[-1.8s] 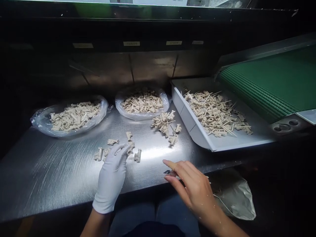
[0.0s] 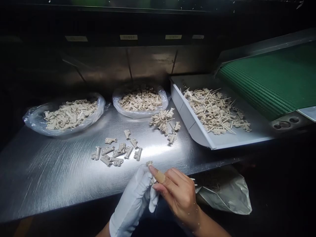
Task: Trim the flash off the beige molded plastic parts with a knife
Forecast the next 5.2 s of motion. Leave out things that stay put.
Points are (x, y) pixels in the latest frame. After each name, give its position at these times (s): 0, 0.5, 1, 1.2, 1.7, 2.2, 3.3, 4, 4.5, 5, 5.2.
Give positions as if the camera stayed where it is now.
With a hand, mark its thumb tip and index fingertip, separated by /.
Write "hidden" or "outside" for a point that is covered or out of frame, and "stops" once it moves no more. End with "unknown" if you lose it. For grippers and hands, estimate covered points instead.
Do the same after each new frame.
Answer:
white-handled trimming knife: (193, 180) hidden hidden hidden (197, 179) (201, 178) (165, 180) (195, 172) (220, 165) (219, 173) (223, 172)
beige molded plastic part: (152, 175) (157, 186) (156, 189) (157, 182) (155, 178) (153, 178) hidden (153, 185) (146, 178) (145, 179) (147, 182)
left hand: (152, 167)/(155, 186) (161, 178)/(161, 197) (159, 176)/(156, 202) (158, 171)/(157, 198) (157, 177)/(158, 194) (154, 179)/(157, 184) unknown
right hand: (156, 185)/(149, 165) (162, 183)/(153, 165) (163, 184)/(151, 170) (164, 179)/(153, 167) (164, 177)/(159, 159) (162, 178)/(157, 160) (162, 183)/(155, 162) (162, 180)/(156, 159) (163, 172)/(162, 164) (162, 182)/(165, 192) (167, 173)/(172, 189)

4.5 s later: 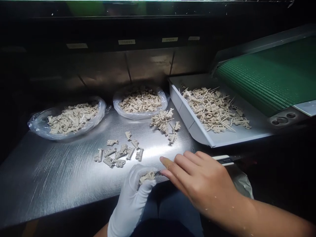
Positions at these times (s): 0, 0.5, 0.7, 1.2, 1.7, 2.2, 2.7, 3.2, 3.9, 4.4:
white-handled trimming knife: (217, 161) (217, 169) (220, 167) (172, 175) (167, 176) (161, 186) (158, 178) (168, 178) (173, 179) (171, 176)
beige molded plastic part: (148, 177) (147, 178) (149, 181) (145, 183) (146, 183) (147, 188) (144, 180) (147, 183) (148, 184) (148, 180)
left hand: (150, 176)/(156, 174) (151, 177)/(153, 181) (149, 179)/(153, 176) (150, 180)/(153, 180) (151, 181)/(152, 187) (154, 189)/(152, 196) (147, 177)/(149, 189) (151, 179)/(154, 190) (151, 181)/(153, 192) (151, 177)/(157, 183)
right hand: (164, 170)/(163, 162) (162, 179)/(166, 189) (167, 170)/(172, 187) (166, 172)/(169, 177) (166, 173)/(168, 178) (164, 182)/(168, 188) (163, 180)/(152, 170) (160, 180)/(157, 171) (161, 182)/(168, 183) (159, 176)/(165, 178)

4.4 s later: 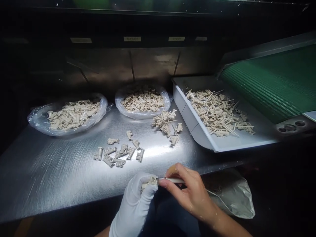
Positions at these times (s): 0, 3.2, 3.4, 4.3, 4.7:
white-handled trimming knife: (174, 180) (239, 172) (235, 172) (165, 185) (167, 182)
left hand: (153, 180)/(158, 186) (152, 179)/(153, 192) (155, 179)/(155, 193) (158, 179)/(151, 182) (157, 185)/(158, 185)
right hand: (161, 180)/(167, 182) (190, 182)/(175, 182) (187, 180)/(171, 182) (169, 181)/(160, 164) (167, 185)/(159, 165)

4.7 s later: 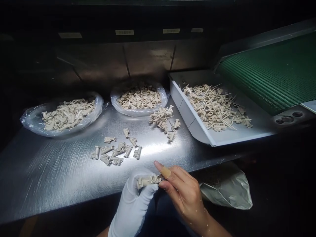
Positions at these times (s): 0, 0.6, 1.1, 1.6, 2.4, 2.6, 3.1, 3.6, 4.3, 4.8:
white-handled trimming knife: (162, 178) (182, 179) (199, 180) (191, 178) (178, 176) (170, 178) (159, 178) (161, 185) (169, 166) (225, 170)
beige molded plastic part: (149, 180) (147, 180) (147, 181) (147, 183) (149, 181) (144, 179) (149, 182) (150, 189) (146, 176) (147, 181)
left hand: (153, 181)/(155, 181) (152, 178)/(156, 181) (152, 181)/(156, 187) (153, 183)/(154, 192) (155, 179)/(155, 181) (149, 176)/(151, 173) (148, 179)/(156, 181) (149, 184)/(156, 193) (154, 176)/(152, 177) (156, 180)/(149, 189)
right hand: (162, 181)/(154, 162) (159, 182)/(152, 169) (159, 186)/(152, 171) (159, 190)/(150, 173) (164, 177)/(160, 179) (156, 178)/(153, 182) (161, 179)/(160, 179) (161, 184)/(161, 190) (170, 168)/(165, 166) (172, 183)/(161, 175)

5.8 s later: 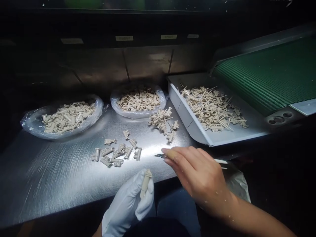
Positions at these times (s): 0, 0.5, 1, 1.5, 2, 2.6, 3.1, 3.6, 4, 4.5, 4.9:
white-handled trimming knife: (217, 161) (161, 120) (175, 123) (190, 138) (192, 181) (173, 176) (190, 171) (183, 180) (306, 218) (201, 183) (198, 182)
beige molded plastic part: (146, 184) (139, 125) hidden hidden hidden hidden hidden hidden hidden hidden hidden
beige plastic runner sprue: hidden hidden (168, 123) (168, 136) (164, 167) (159, 166) (174, 184) (172, 175) hidden hidden hidden
beige molded plastic part: hidden hidden (169, 138) (170, 147) (159, 186) (165, 187) (144, 174) (149, 184) (153, 193) (155, 195) (152, 193)
beige molded plastic part: hidden hidden hidden (168, 127) (164, 153) (159, 153) (163, 169) (172, 193) (163, 178) (161, 174) (157, 173)
left hand: (147, 170)/(149, 196) (141, 163)/(151, 176) (150, 163)/(149, 177) (149, 160)/(150, 175) (144, 159)/(150, 183) (162, 172)/(164, 185) (159, 169)/(152, 164) (170, 175)/(171, 193) (159, 167)/(166, 180) (162, 167)/(167, 183) (160, 166)/(161, 189)
right hand: (170, 161)/(162, 154) (140, 128)/(142, 130) (166, 118)/(172, 119) (174, 131)/(172, 132) (175, 169)/(168, 170) (164, 166)/(167, 181) (172, 166)/(180, 176) (172, 169)/(174, 186) (288, 193)/(295, 190) (165, 190)/(161, 161) (163, 184)/(156, 166)

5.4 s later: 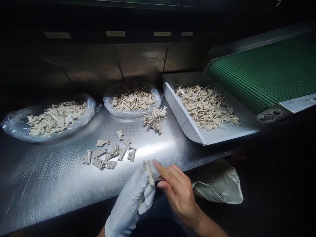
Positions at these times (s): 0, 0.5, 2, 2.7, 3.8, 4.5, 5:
white-handled trimming knife: hidden hidden hidden (167, 170) (169, 181) (159, 184) (167, 184)
beige molded plastic part: (149, 173) (154, 180) (151, 187) (148, 185) (146, 186) (146, 189) (147, 190)
left hand: (147, 167)/(153, 178) (156, 178)/(159, 198) (150, 179)/(148, 202) (146, 172)/(147, 204) (147, 184)/(151, 194) (147, 187)/(151, 197) (146, 190)/(151, 193)
right hand: (160, 183)/(154, 159) (158, 182)/(151, 164) (158, 185)/(150, 167) (159, 178)/(157, 154) (157, 182)/(163, 180) (157, 185)/(163, 183) (155, 184)/(160, 184)

